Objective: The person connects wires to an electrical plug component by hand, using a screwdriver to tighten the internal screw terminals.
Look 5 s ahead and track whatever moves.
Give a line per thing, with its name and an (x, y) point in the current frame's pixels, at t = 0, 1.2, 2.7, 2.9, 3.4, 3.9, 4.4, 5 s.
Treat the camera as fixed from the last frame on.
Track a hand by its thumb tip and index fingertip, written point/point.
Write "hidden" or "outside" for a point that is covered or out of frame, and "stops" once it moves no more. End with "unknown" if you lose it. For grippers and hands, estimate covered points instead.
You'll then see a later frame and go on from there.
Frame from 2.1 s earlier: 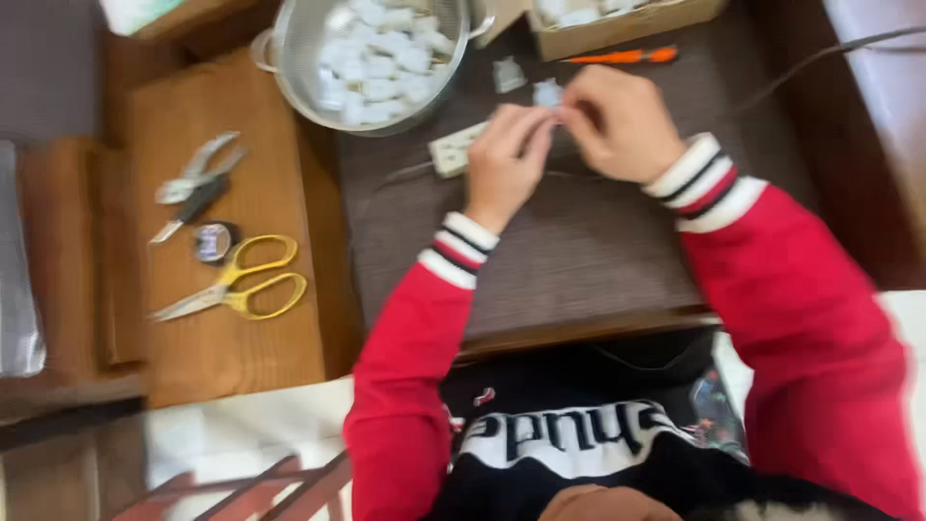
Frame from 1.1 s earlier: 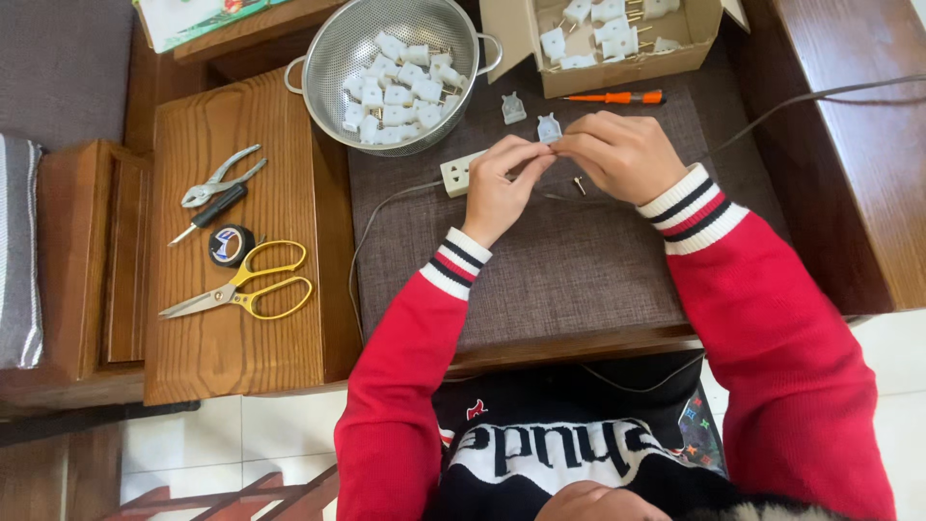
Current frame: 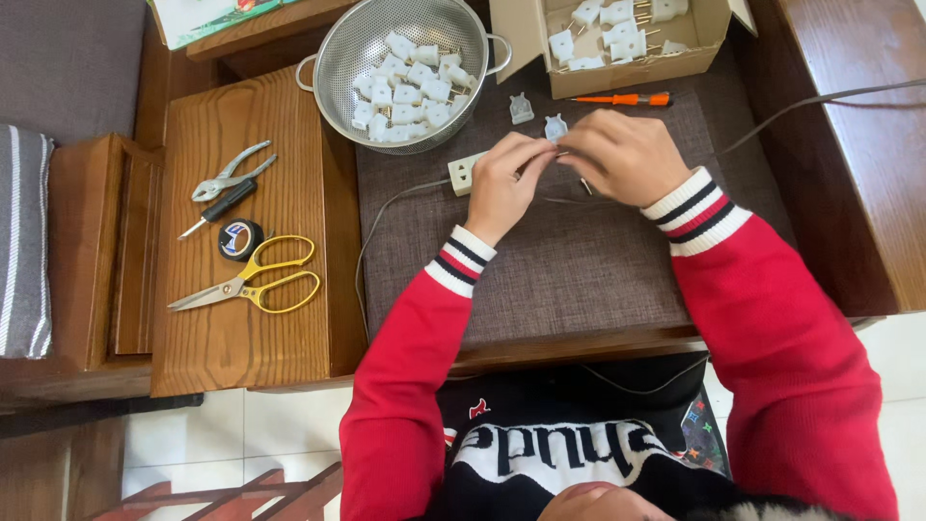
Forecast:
grey electrical cable: (735, 145) (730, 148) (720, 152) stops
left hand: (550, 149)/(556, 144) (553, 152)/(558, 148) (544, 151)/(554, 148) (543, 154)/(556, 149) (549, 155)/(561, 149) (555, 158)/(557, 159) (546, 151)/(554, 148) (569, 164)/(565, 162)
right hand: (565, 152)/(565, 141) (570, 147)/(567, 146) (564, 151)/(560, 144) (567, 155)/(567, 157) (572, 159)/(573, 159) (565, 157)/(572, 159) (568, 153)/(564, 148) (565, 150)/(563, 152)

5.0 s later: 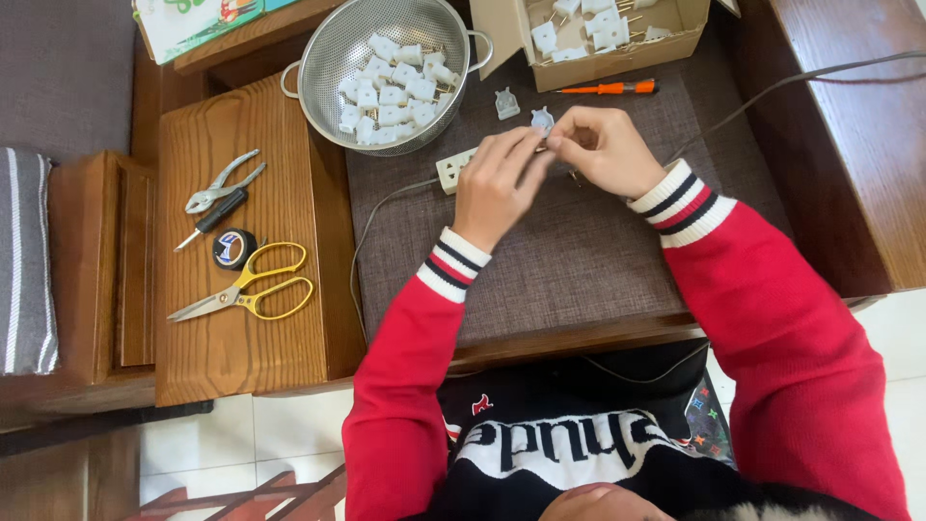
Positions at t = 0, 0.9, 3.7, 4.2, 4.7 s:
right hand: (550, 140)/(549, 143) (541, 150)/(540, 150) (540, 160)/(542, 163) (545, 165)/(545, 165) (547, 158)/(550, 164)

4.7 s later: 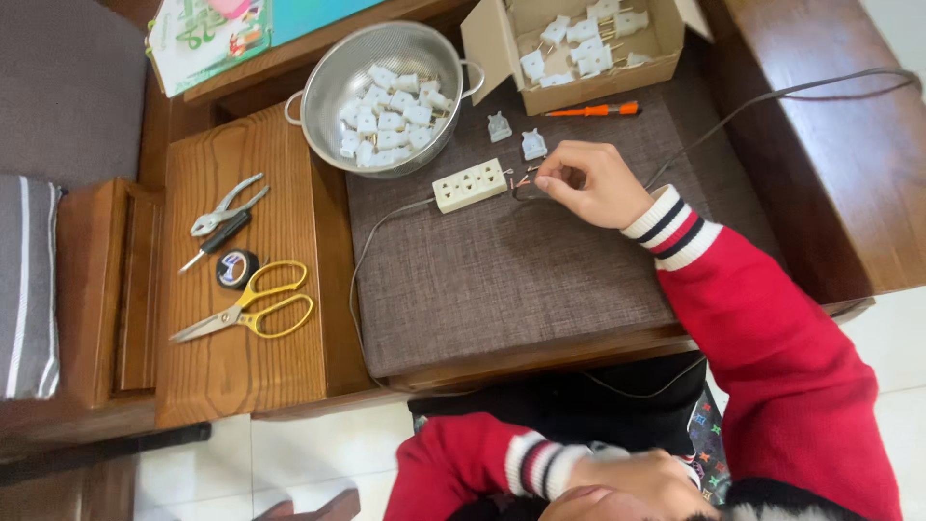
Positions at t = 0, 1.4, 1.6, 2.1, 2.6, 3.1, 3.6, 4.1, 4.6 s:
grey electrical cable: (692, 146) (686, 148) (685, 149) (692, 139) (686, 147) (680, 149) (672, 147) (662, 144) (650, 110)
left hand: outside (529, 176)/(535, 171) (530, 178)/(534, 172) (531, 180)/(531, 168) (522, 176)/(526, 174) (530, 179)/(531, 173) (481, 145)/(481, 140) (491, 125)/(492, 121) (479, 127)/(476, 120)
right hand: (540, 179)/(543, 184) (537, 176)/(533, 162) (538, 176)/(533, 168) (540, 173)/(538, 177) (541, 173)/(541, 156) (540, 170)/(535, 173) (539, 196)/(543, 200) (514, 234)/(539, 228) (559, 185)/(565, 174)

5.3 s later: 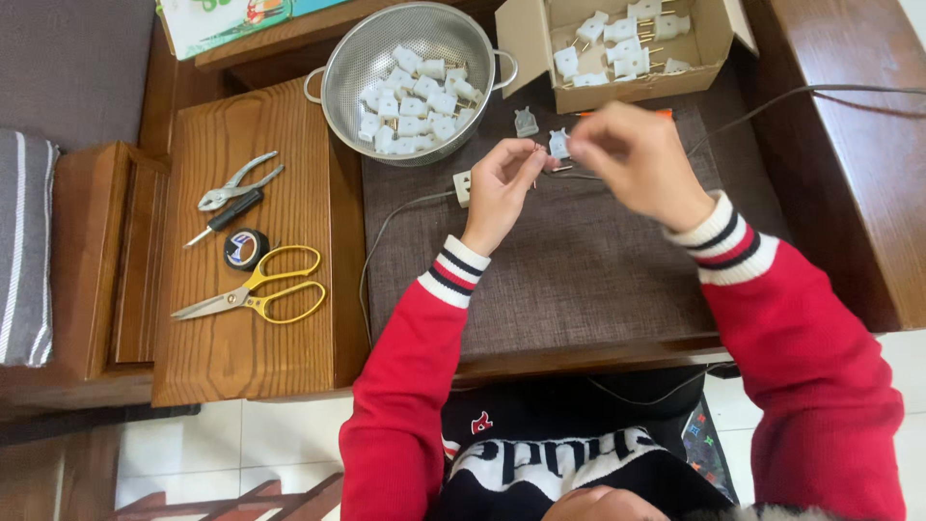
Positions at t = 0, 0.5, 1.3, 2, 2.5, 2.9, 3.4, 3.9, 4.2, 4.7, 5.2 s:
grey electrical cable: (712, 135) (711, 147) (708, 142) (706, 148) (710, 155) stops
brass plug pin: (578, 165) (567, 133) (542, 150) (557, 145) (558, 143) (565, 142) (561, 149) (558, 150) stops
right hand: (567, 149)/(566, 144) (574, 120)/(564, 117) (545, 156)/(542, 147) (560, 141)/(557, 138) (566, 135)/(558, 131) (569, 127)/(571, 122) (560, 138)/(564, 131) (559, 139)/(565, 131) (558, 141)/(568, 135) (566, 139)/(563, 144) (563, 147)/(562, 154)

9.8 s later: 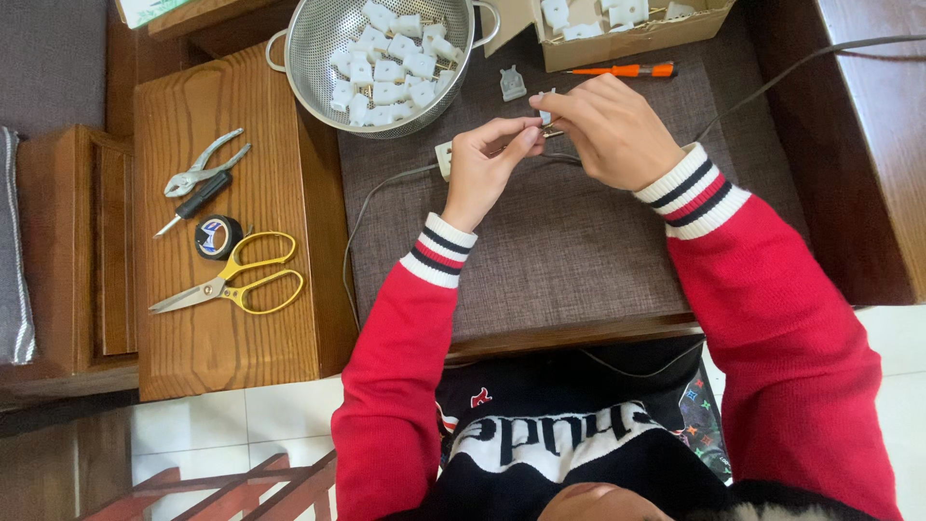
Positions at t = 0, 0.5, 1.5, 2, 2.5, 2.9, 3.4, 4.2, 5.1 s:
grey electrical cable: (715, 120) (717, 124) (718, 125) (720, 125) (718, 126) (719, 126) (720, 126) (738, 109) (719, 127)
brass plug pin: (548, 123) (547, 126) (545, 123) (544, 123) (543, 126) (543, 124) (543, 126) (514, 118) (513, 115)
left hand: (533, 132)/(541, 123) (537, 137)/(544, 126) (537, 138)/(546, 127) (532, 136)/(545, 126) (538, 140)/(547, 128) (541, 141)/(548, 129) (538, 137)/(545, 128) (511, 118)/(518, 111) (512, 118)/(519, 107)
right hand: (559, 118)/(539, 103) (555, 125)/(534, 101) (551, 114)/(548, 113) (550, 113)/(549, 115) (549, 112)/(550, 120) (548, 115)/(539, 110) (546, 119)/(535, 111) (612, 90)/(615, 76) (545, 147)/(541, 142)

